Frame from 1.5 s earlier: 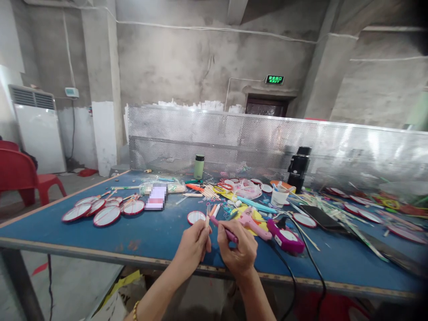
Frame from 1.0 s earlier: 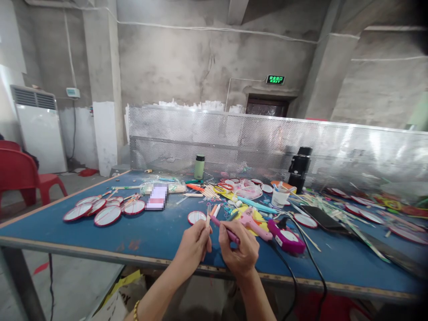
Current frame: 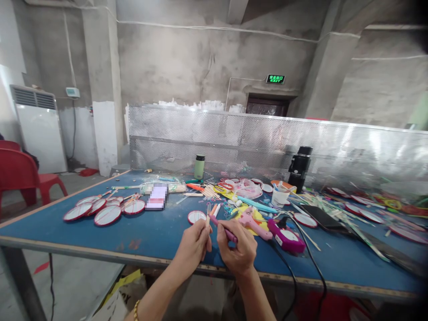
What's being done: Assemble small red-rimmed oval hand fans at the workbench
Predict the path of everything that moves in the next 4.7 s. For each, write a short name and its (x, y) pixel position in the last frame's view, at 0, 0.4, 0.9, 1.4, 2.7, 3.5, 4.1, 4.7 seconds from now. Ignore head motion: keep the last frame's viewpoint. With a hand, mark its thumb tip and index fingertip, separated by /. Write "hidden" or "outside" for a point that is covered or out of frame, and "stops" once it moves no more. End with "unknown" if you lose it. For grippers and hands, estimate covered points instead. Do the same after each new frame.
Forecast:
right hand: (220, 228)/(217, 226) (223, 228)/(220, 227) (222, 228)/(219, 227) (221, 228)/(218, 227) (221, 210)/(221, 212) (212, 214)/(216, 216) (216, 216)/(217, 221) (215, 211)/(216, 214)

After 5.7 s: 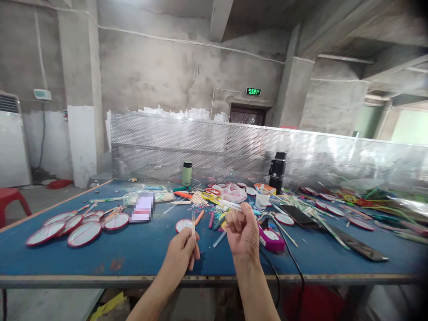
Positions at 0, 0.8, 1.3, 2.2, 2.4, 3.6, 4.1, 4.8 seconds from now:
white marker with magenta end: (229, 204) (223, 216) (222, 225) (214, 232) stops
right hand: (243, 203)/(245, 211) (230, 212)/(227, 214) (221, 223)/(220, 223) (212, 232)/(210, 233) stops

